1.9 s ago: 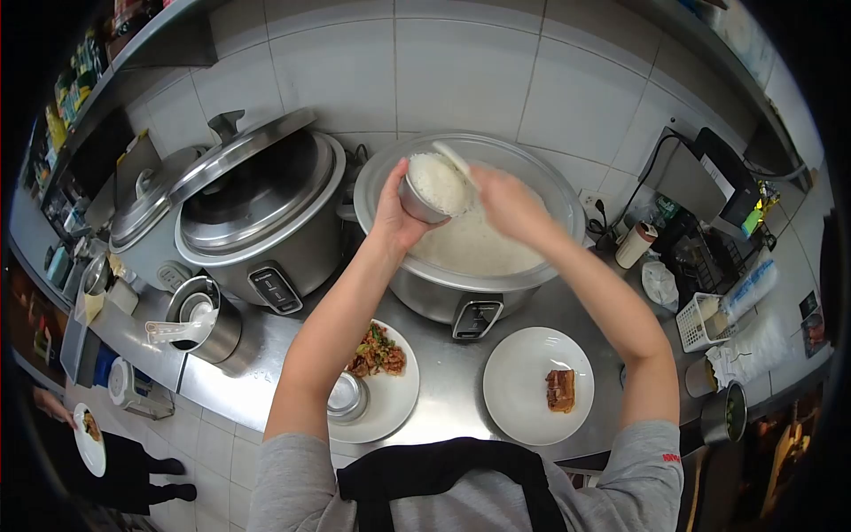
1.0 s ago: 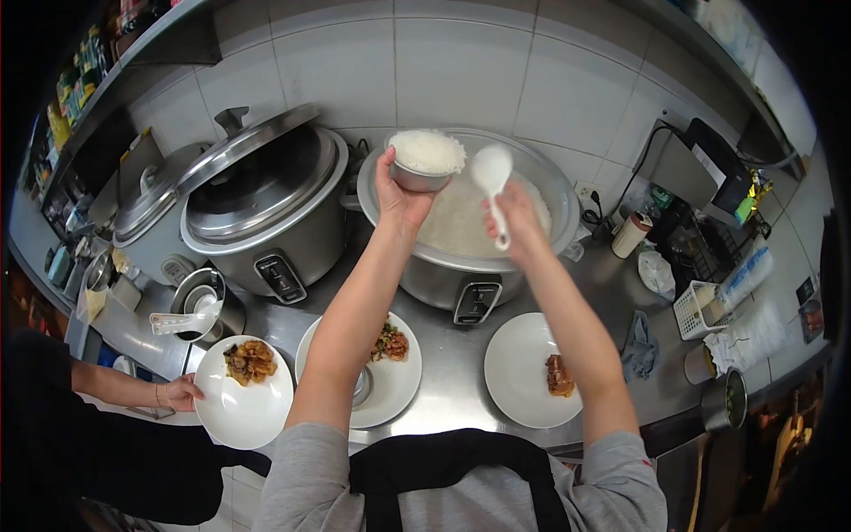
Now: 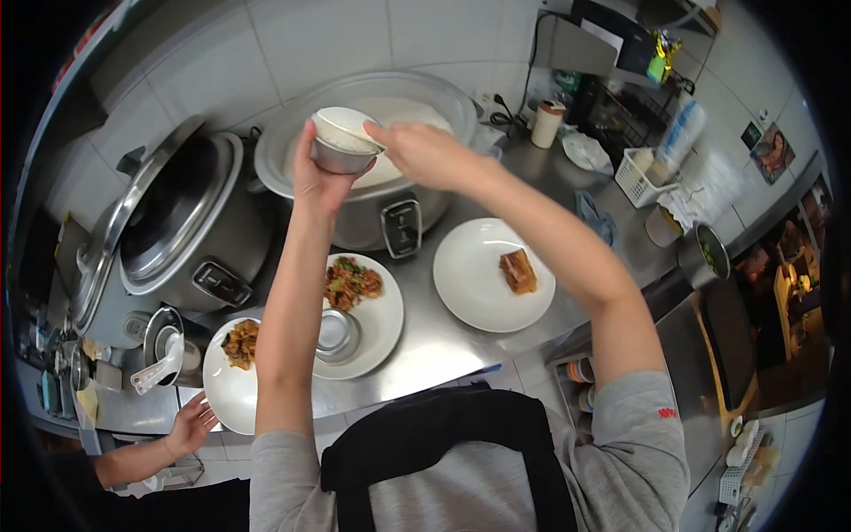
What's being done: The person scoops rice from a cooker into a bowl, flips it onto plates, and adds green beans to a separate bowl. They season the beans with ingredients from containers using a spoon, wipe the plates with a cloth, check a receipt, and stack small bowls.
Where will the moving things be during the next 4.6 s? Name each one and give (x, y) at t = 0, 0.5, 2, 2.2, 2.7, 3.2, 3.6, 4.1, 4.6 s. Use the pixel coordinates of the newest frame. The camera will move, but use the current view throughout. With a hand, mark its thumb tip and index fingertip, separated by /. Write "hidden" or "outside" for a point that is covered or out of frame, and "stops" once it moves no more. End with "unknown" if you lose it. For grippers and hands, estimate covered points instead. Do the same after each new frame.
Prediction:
white rice paddle: (359, 128) (576, 237) (531, 248) (495, 259) (495, 230) (371, 257) (340, 275) (365, 256) (390, 128)
small metal bowl: (343, 145) (457, 272) (479, 278) stops
small metal bowl: hidden hidden hidden hidden hidden hidden hidden (161, 346) (140, 328)
left hand: (308, 118)/(339, 114) (454, 255)/(451, 244) (491, 246)/(486, 240) (468, 273)/(471, 263) (448, 287)/(447, 264) (146, 354)/(136, 345) (164, 328)/(163, 322) (149, 340)/(149, 331) (134, 332)/(128, 314)
right hand: (392, 146)/(372, 119) (564, 260)/(560, 256) (529, 270)/(529, 265) (508, 272)/(507, 268) (497, 245)/(489, 237) (357, 288)/(355, 282) (329, 295)/(330, 292) (349, 278)/(354, 278) (413, 140)/(407, 131)

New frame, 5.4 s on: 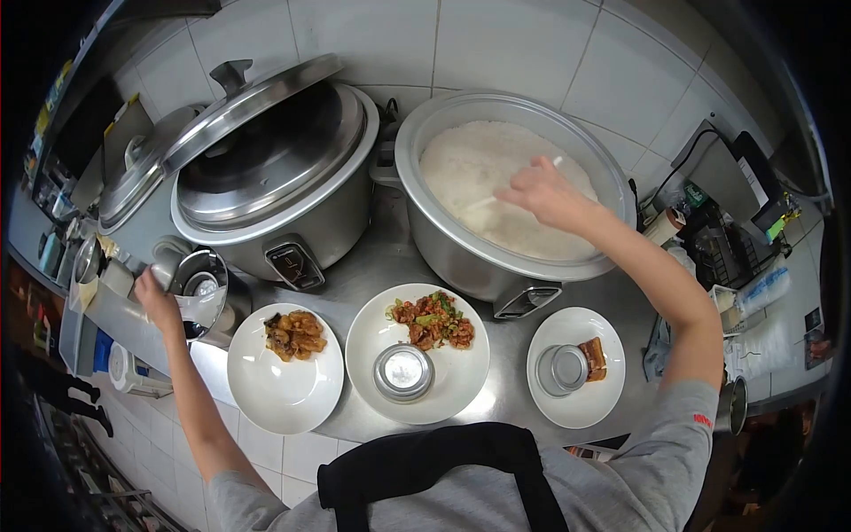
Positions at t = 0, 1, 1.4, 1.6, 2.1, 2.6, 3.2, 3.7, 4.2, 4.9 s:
white rice paddle: (500, 197) (575, 179) (592, 226) (539, 190) (550, 174) (534, 232) (523, 192) (514, 163) (484, 205) (532, 230)
small metal bowl: (161, 275) (169, 283) (160, 285) (142, 275) (110, 291) (277, 149) (500, 139) (458, 143) (457, 139) (472, 149)
left hand: (157, 286)/(147, 264) (153, 289)/(147, 272) (144, 298)/(134, 279) (141, 288)/(133, 270) (106, 311)/(116, 292) (222, 163)/(282, 122) (462, 97)/(492, 119) (431, 93)/(451, 115) (427, 91)/(452, 111) unknown
right hand: (527, 192)/(504, 188) (592, 174)/(580, 172) (606, 212)/(601, 207) (546, 202)/(544, 200) (579, 183)/(559, 163) (554, 228)/(527, 215) (564, 148)/(545, 125) (532, 160)/(516, 153) (525, 191)/(505, 185) (552, 224)/(533, 215)

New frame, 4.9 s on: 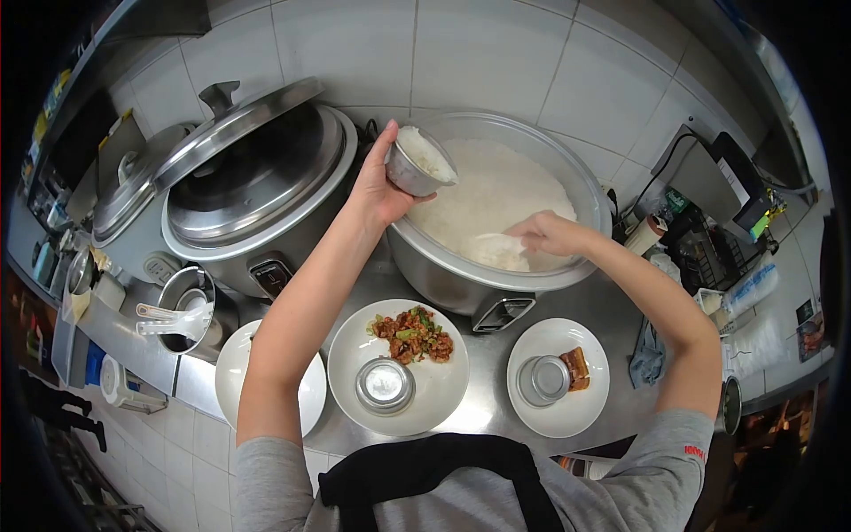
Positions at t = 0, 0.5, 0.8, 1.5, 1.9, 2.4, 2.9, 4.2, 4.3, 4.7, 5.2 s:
white rice paddle: (505, 243) (518, 142) (479, 159) (526, 137) (514, 168) (527, 248) (474, 149) (518, 166) (515, 159) (546, 164) (507, 196)
small metal bowl: (442, 167) (452, 174) (461, 172) (465, 163) (440, 162) (437, 163) (454, 169) (480, 153) (481, 150) (458, 150) (464, 140)
right hand: (525, 236)/(506, 228) (547, 157)/(536, 150) (520, 188)/(501, 167) (545, 164)/(530, 135) (550, 190)/(536, 170) (553, 241)/(540, 240) (509, 191)/(495, 164) (513, 194)/(511, 168) (514, 195)/(519, 159) (537, 197)/(532, 172) (504, 200)/(495, 191)

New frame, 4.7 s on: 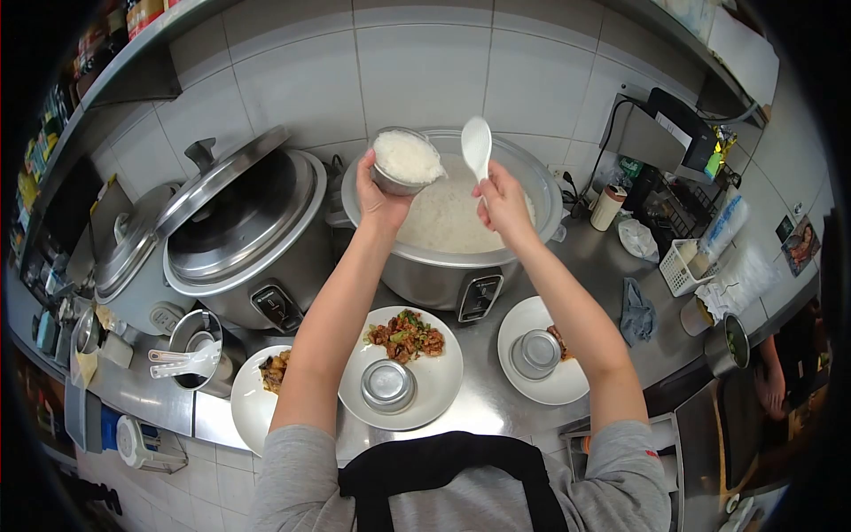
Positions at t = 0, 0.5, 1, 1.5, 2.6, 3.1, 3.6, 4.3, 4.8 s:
white rice paddle: (479, 156) (453, 190) (444, 157) (376, 218) (269, 420) (259, 340) (268, 446) (184, 369) hidden
small metal bowl: (403, 161) (406, 151) (406, 169) (368, 215) (266, 400) (258, 419) (282, 416) stops
left hand: (378, 146)/(397, 137) (386, 140)/(390, 128) (382, 154)/(385, 144) (311, 202)/(358, 187) (218, 412)/(243, 383) (244, 415)/(239, 392) (281, 447)/(271, 421) (213, 467)/(185, 449) (164, 465)/(143, 455)
right hand: (476, 184)/(470, 166) (450, 193)/(442, 189) (450, 195)/(448, 166) (419, 236)/(396, 204) (299, 408)/(273, 402) (274, 361)/(267, 341) (285, 437)/(273, 428) (193, 362)/(188, 350) (182, 162)/(199, 139)

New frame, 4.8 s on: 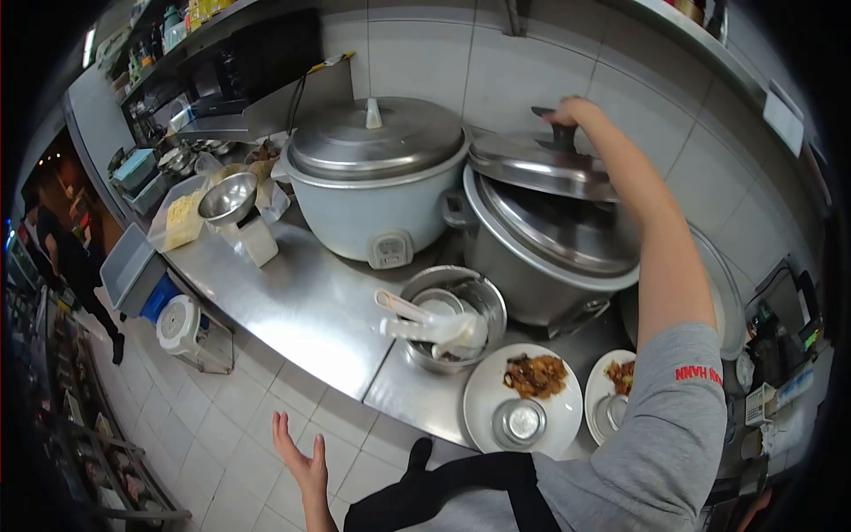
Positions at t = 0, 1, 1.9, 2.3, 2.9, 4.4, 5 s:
small metal bowl: (519, 422) (519, 422) (519, 422) (519, 422) (519, 422) (508, 367) (422, 335)
steel rice cooker lid with black handle: (552, 162) (703, 281) stops
bunch of white rice paddles: (428, 326) (428, 326) (459, 286) (450, 283) (446, 291) (447, 314) (423, 289)
left hand: (318, 435)/(285, 411) (407, 422)/(379, 391) (460, 262)/(418, 226) (428, 271)/(435, 252) (432, 303)/(432, 299) (511, 381)/(494, 356) (403, 317)/(398, 317)
right hand: (541, 114)/(560, 106) (726, 251)/(737, 258) (463, 319)/(477, 298) (450, 303)/(469, 266) (463, 292)/(480, 251) (539, 429)/(548, 422) (458, 314)/(467, 303)

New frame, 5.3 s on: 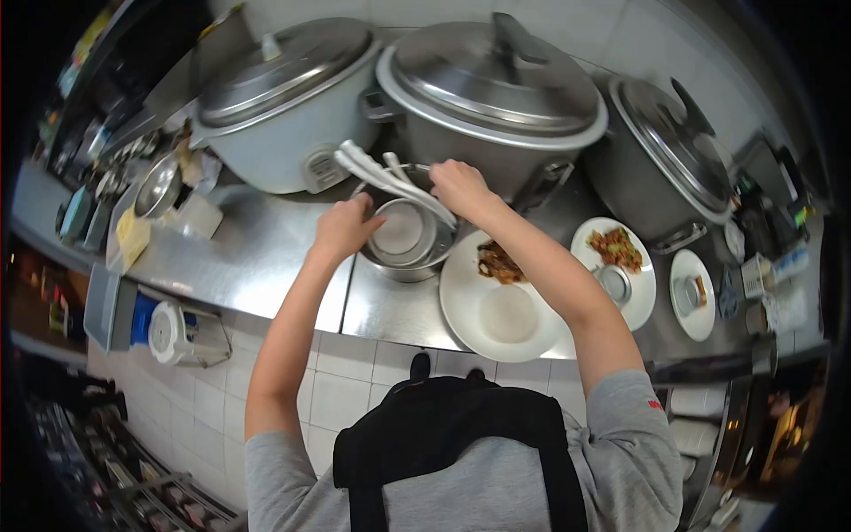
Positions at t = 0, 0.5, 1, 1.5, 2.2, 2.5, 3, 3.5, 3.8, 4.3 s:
small metal bowl: (686, 294) (686, 294) (686, 294) (686, 294) (686, 294) (686, 294) (690, 296) (690, 300) (700, 271) (672, 278)
small metal bowl: hidden hidden hidden hidden hidden hidden hidden hidden (694, 296) (710, 276)
small metal bowl: (612, 285) (612, 285) (624, 288) (586, 236) (399, 235) hidden hidden hidden hidden hidden
left hand: (383, 212)/(367, 212) (590, 275)/(592, 259) (618, 295)/(623, 277) (590, 239)/(572, 221) (383, 196)/(373, 192) (515, 219)/(512, 198) (691, 310)/(696, 295) (692, 303)/(694, 292) (707, 270)/(703, 264) (672, 268)/(668, 265)
right hand: (438, 184)/(442, 180) (633, 290)/(631, 288) (646, 290)/(639, 285) (625, 294)/(632, 287) (573, 246)/(567, 235) (639, 283)/(642, 293) (703, 302)/(700, 300) (704, 298)/(699, 293) (708, 300)/(709, 300) (721, 265)/(723, 260)

